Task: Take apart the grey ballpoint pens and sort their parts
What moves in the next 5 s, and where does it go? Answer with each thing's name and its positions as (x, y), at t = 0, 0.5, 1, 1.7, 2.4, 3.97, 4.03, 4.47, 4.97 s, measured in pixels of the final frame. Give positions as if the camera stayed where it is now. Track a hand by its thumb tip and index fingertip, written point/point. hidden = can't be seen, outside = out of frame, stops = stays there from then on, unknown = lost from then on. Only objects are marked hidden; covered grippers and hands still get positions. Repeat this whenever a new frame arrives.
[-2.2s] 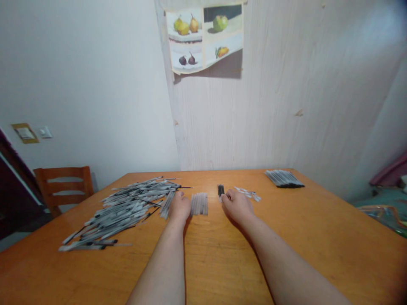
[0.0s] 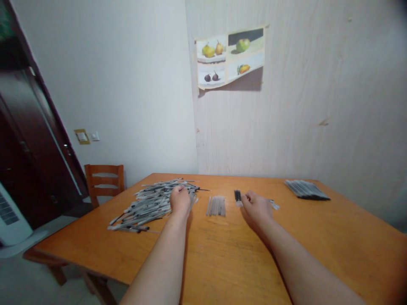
grey ballpoint pen: hidden hidden hidden hidden hidden (229, 184) (231, 184) (233, 186) (222, 191)
right hand: (243, 196)/(245, 203) (243, 198)/(245, 205) (242, 197)/(245, 205) (244, 196)/(246, 204) (245, 196)/(246, 204) (231, 192)/(231, 201) (231, 193)/(231, 202) (230, 195)/(229, 201) (226, 199)/(224, 203)

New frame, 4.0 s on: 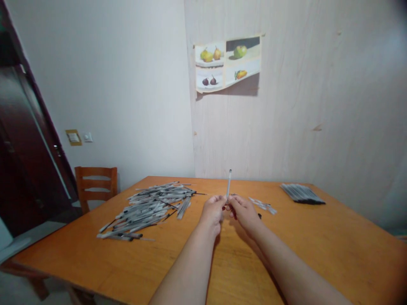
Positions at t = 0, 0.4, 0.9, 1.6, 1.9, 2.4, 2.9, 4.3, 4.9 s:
grey ballpoint pen: (228, 188) (230, 190) (220, 195) (215, 193) (213, 191) (211, 190) (211, 190) (200, 190) (205, 191)
clear pen cap: hidden hidden hidden hidden hidden hidden hidden (233, 200) (275, 201)
left hand: (229, 196)/(226, 202) (229, 199)/(225, 204) (221, 192)/(226, 197) (216, 190)/(221, 193) (213, 188)/(218, 194) (210, 186)/(217, 193) (211, 185)/(216, 192) (200, 188)/(203, 190) (205, 189)/(208, 192)
right hand: (228, 197)/(228, 207) (228, 200)/(227, 206) (223, 204)/(221, 209) (220, 204)/(217, 210) (216, 203)/(216, 217) (214, 203)/(215, 218) (213, 203)/(216, 217) (229, 198)/(228, 203) (271, 200)/(270, 205)

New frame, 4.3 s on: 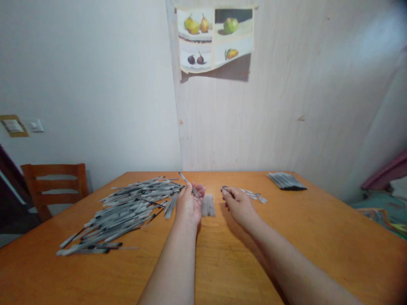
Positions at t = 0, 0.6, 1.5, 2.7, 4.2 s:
grey ballpoint pen: (189, 186) (196, 186) (197, 187) (221, 190) (208, 187)
clear pen cap: (226, 193) (265, 191) (260, 198) hidden hidden
left hand: (190, 183)/(194, 185) (196, 184)/(199, 186) (199, 186)/(201, 188) (219, 195)/(218, 197) (215, 185)/(216, 189)
right hand: (222, 192)/(221, 197) (261, 190)/(260, 195) (259, 202)/(258, 201) (241, 181)/(238, 189) (224, 193)/(221, 202)

